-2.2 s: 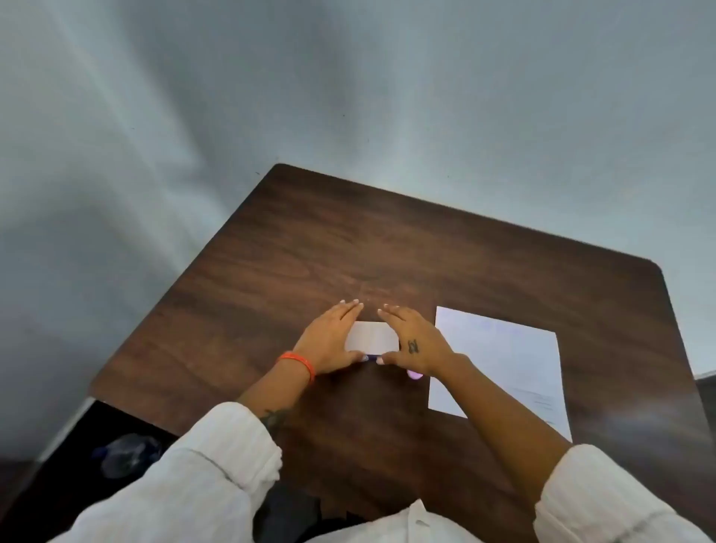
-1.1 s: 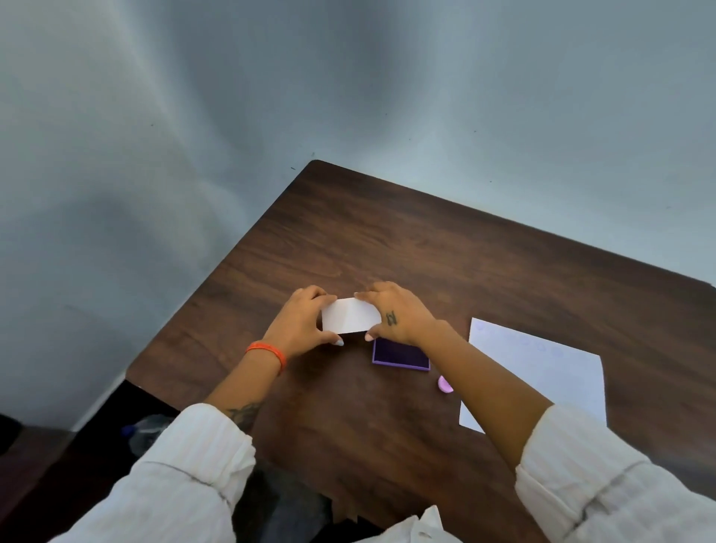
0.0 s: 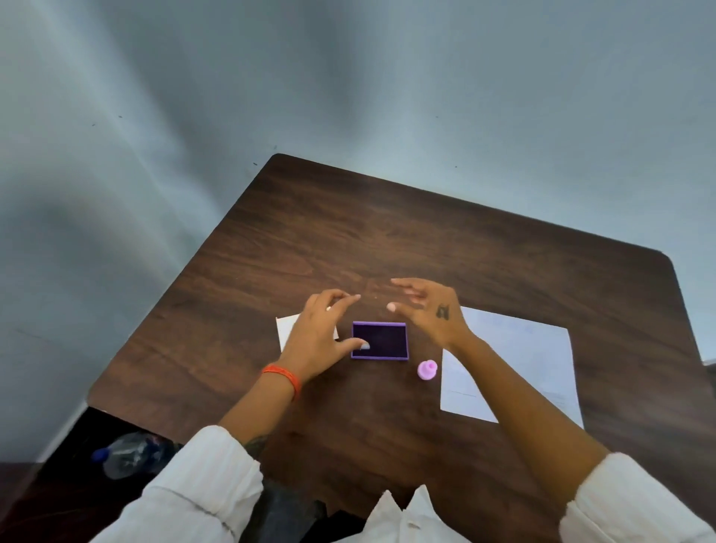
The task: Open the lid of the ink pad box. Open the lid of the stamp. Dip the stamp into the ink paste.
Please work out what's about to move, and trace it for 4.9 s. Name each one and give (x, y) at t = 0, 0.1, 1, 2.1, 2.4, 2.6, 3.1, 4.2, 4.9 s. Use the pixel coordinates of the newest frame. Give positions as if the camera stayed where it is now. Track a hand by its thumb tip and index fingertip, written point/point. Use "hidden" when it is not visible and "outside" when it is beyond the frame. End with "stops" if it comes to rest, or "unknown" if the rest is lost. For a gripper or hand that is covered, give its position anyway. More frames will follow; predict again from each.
small pink stamp: (428, 367) (428, 367) (446, 363) (445, 366) (444, 367) (444, 369) (450, 368) (468, 374) (378, 340)
round pink stamp cap: (426, 373) (426, 373) (432, 363) (433, 366) (431, 366) (433, 367) (431, 366) (421, 381) (419, 386)
left hand: (366, 342)/(357, 292) (389, 353)/(385, 304) (437, 371)/(435, 350) (441, 369)/(440, 356) (439, 370)/(440, 358) (440, 371)/(441, 359) (438, 374)/(439, 361) (420, 383)/(414, 361) (365, 360)/(353, 309)
right hand: (387, 304)/(392, 279) (410, 318)/(416, 295) (439, 362)/(439, 354) (448, 354)/(444, 355) (445, 359)/(442, 352) (446, 358)/(442, 361) (446, 363)/(447, 359) (469, 370)/(465, 363) (381, 340)/(374, 325)

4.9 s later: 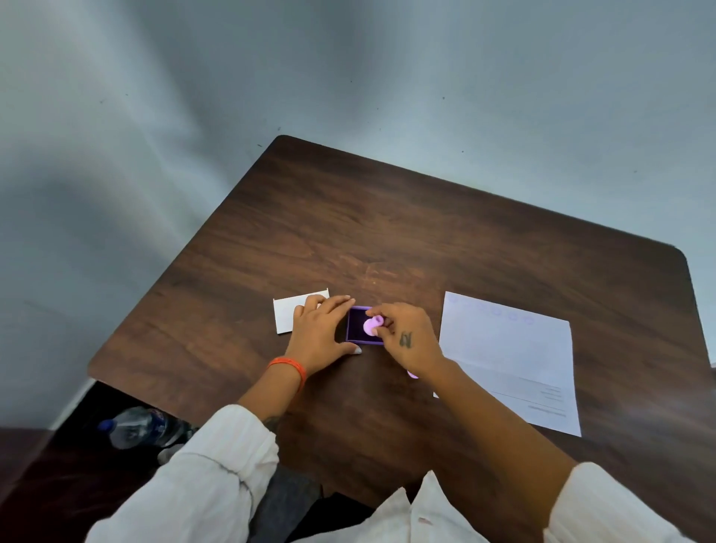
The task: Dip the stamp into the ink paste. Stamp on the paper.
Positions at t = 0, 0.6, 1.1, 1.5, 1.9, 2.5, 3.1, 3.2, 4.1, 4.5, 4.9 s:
small pink stamp: (374, 325) (359, 330) (368, 310) (359, 320) (359, 319) (457, 319) (583, 360) (587, 357) (554, 323) (551, 323) (548, 322)
left hand: (361, 345)/(351, 293) (358, 340)/(350, 295) (360, 341)/(352, 297) (360, 340)/(353, 297) (360, 341)/(354, 296) (388, 344)/(367, 292) (499, 354)/(496, 312) (502, 351)/(499, 309) (507, 355)/(489, 305) stops
right hand: (377, 324)/(371, 310) (359, 337)/(355, 314) (367, 310)/(365, 301) (357, 328)/(356, 306) (356, 330)/(355, 306) (461, 321)/(451, 315) (583, 365)/(570, 357) (588, 360)/(577, 354) (555, 325)/(559, 315) (554, 323)/(553, 315) (554, 325)/(551, 316)

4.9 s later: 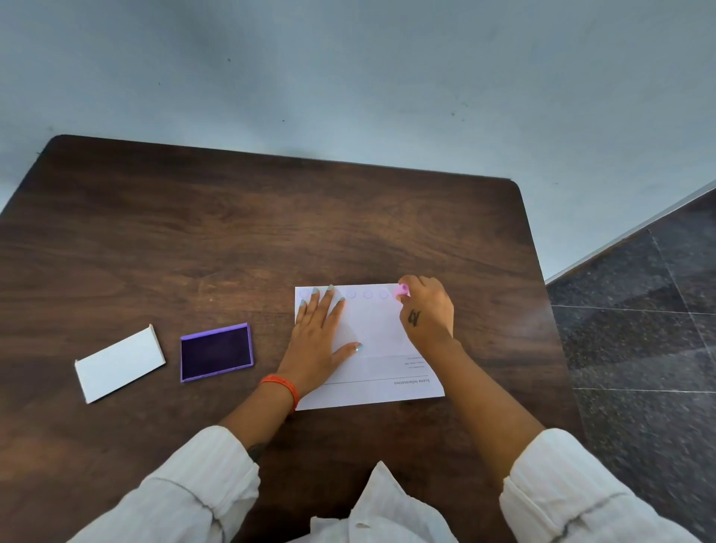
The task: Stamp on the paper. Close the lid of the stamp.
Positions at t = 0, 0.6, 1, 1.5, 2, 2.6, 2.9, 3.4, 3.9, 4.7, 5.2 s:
small pink stamp: (402, 291) (398, 291) (410, 289) (441, 299) (368, 325) (288, 372) (288, 375) (272, 375) (270, 383) stops
round pink stamp cap: (272, 388) (272, 388) (272, 388) (272, 388) (272, 388) (272, 386) (266, 388) (255, 383) (254, 390) stops
left hand: (358, 341)/(341, 290) (359, 340)/(339, 292) (358, 337)/(338, 289) (353, 332)/(335, 286) (267, 384)/(245, 340) (277, 396)/(262, 365) (269, 396)/(262, 376) (262, 392)/(255, 366) (257, 399)/(251, 374) (259, 396)/(251, 380) (260, 400)/(252, 384)
right hand: (406, 292)/(403, 283) (406, 297)/(402, 286) (407, 287)/(405, 285) (439, 299)/(429, 297) (367, 330)/(360, 323) (280, 379)/(285, 362) (279, 379)/(281, 364) (257, 379)/(266, 361) (255, 388)/(256, 376) (266, 383)/(266, 372) (263, 385)/(263, 378)

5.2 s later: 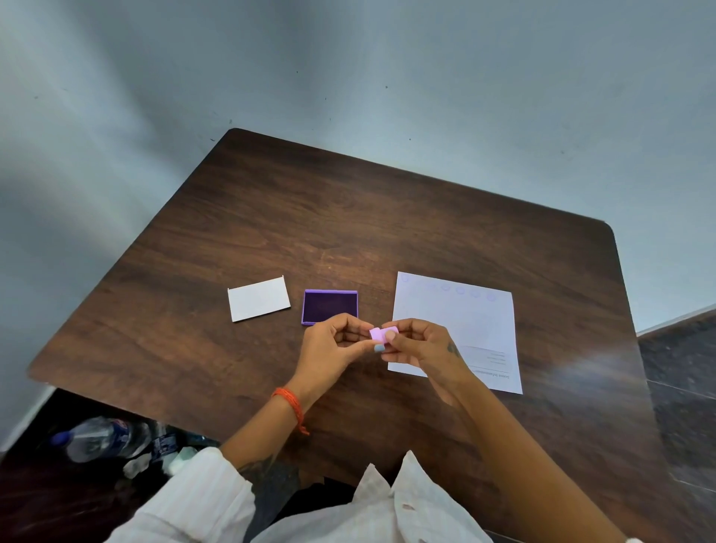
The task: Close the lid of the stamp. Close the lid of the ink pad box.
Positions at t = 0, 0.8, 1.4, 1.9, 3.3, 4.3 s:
white ink pad lid: (258, 299) (258, 299) (258, 299) (258, 299) (329, 296) (333, 306)
left hand: (378, 341)/(374, 326) (365, 343)/(352, 314) (343, 342)/(333, 315) (260, 313)/(245, 272) (318, 308)/(321, 267) (323, 318)/(325, 278)
right hand: (381, 330)/(380, 326) (381, 323)/(391, 314) (367, 331)/(375, 320) (291, 302)/(293, 271) (345, 309)/(341, 271) (345, 319)/(345, 282)

